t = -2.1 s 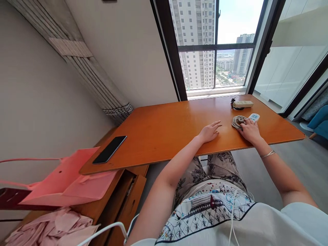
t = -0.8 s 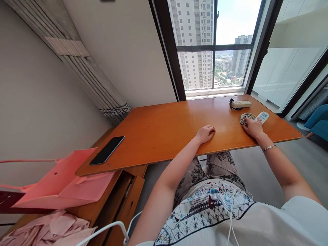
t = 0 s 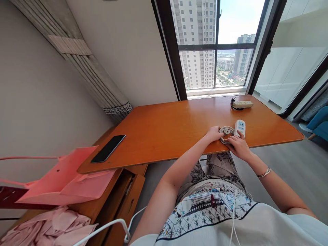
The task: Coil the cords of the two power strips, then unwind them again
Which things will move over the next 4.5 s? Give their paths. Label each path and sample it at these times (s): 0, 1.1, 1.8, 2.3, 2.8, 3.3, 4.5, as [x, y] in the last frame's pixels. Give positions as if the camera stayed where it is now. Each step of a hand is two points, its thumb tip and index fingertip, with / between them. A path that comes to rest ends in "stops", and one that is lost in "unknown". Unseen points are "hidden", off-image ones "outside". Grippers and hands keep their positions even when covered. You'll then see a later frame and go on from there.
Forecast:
white power strip with blue sockets and white cord: [240, 130] [238, 126] [237, 123] [227, 130] [226, 131] [223, 130] [223, 132]
left hand: [222, 135]/[222, 134] [219, 129]/[221, 128] [217, 128]/[219, 127] [218, 130]/[221, 130] [217, 129]/[220, 129] [220, 128]/[219, 128] [221, 127]/[219, 128]
right hand: [227, 143]/[224, 142] [228, 143]/[225, 143] [232, 132]/[235, 123] [229, 144]/[224, 125] [226, 136]/[224, 122] [222, 140]/[220, 121] [227, 127]/[225, 123]

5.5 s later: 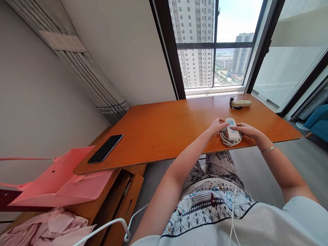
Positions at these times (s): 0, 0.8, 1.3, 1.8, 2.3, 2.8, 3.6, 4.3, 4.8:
white power strip with blue sockets and white cord: [232, 130] [259, 117] [260, 120] [259, 120] [261, 121] [261, 121] [261, 121] [261, 121] [255, 122]
left hand: [230, 124]/[225, 124] [217, 131]/[217, 126] [218, 135]/[221, 133] [219, 134]/[221, 133] [216, 132]/[218, 128] [198, 133]/[198, 130] stops
right hand: [229, 128]/[229, 130] [256, 116]/[257, 118] [256, 117]/[271, 117] [258, 121]/[263, 118] [220, 137]/[220, 131] [221, 137]/[221, 131] [221, 136]/[221, 131] [251, 126]/[250, 117] [247, 125]/[248, 117]

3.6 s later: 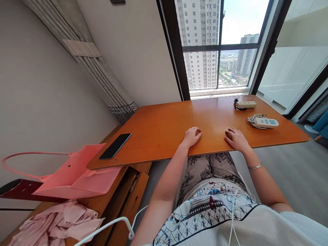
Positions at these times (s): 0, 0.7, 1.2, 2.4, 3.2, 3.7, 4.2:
white power strip with blue sockets and white cord: [265, 122] [266, 123] [260, 123] [238, 117] [263, 109] [269, 112] [274, 115]
left hand: [200, 133]/[201, 132] [200, 134]/[201, 132] [200, 135]/[201, 132] [210, 122]/[209, 120] [149, 109]/[156, 109] unknown
right hand: [225, 137]/[225, 132] [255, 127]/[255, 118] [252, 126]/[253, 118] [231, 125]/[232, 108] [252, 116]/[261, 101] unknown

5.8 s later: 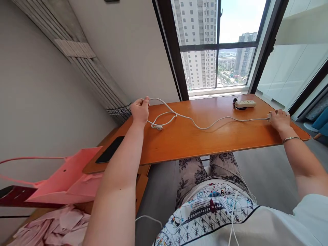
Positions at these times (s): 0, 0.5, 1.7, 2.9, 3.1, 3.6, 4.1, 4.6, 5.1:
cream power strip with black cord: [245, 104] [245, 104] [245, 104] [245, 104] [245, 104] [245, 105] [232, 109] [227, 109] [239, 72]
left hand: [145, 97]/[146, 105] [137, 89]/[139, 99] [171, 133]/[164, 136] unknown
right hand: [271, 116]/[270, 113] [252, 125]/[249, 122] unknown

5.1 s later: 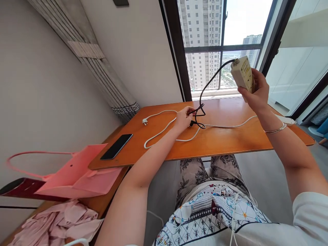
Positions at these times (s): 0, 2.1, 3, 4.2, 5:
white power strip with blue sockets and white cord: [284, 120] [284, 120] [279, 118] [216, 138] [204, 157]
cream power strip with black cord: [243, 74] [284, 122] [291, 124] [245, 131] [224, 133]
left hand: [192, 114]/[194, 109] [179, 141]/[175, 134] [164, 121]/[163, 123] [208, 119]/[202, 113] [213, 120]/[215, 121]

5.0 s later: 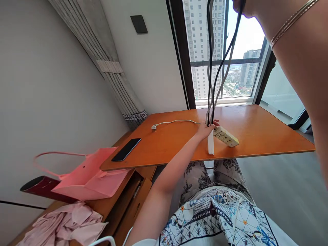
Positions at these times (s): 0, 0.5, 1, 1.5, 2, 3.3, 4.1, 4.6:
white power strip with blue sockets and white cord: [211, 142] [193, 145] [192, 143] [204, 141] [218, 147] [209, 147] stops
cream power strip with black cord: [226, 137] [212, 141] [208, 137] [211, 133] [229, 141] [222, 140] stops
left hand: [216, 125]/[218, 126] [206, 121]/[206, 123] [194, 107]/[193, 119] [201, 107]/[199, 118] [197, 107]/[216, 123] [219, 129]/[213, 127] [217, 129]/[218, 129] [216, 127]/[216, 129]

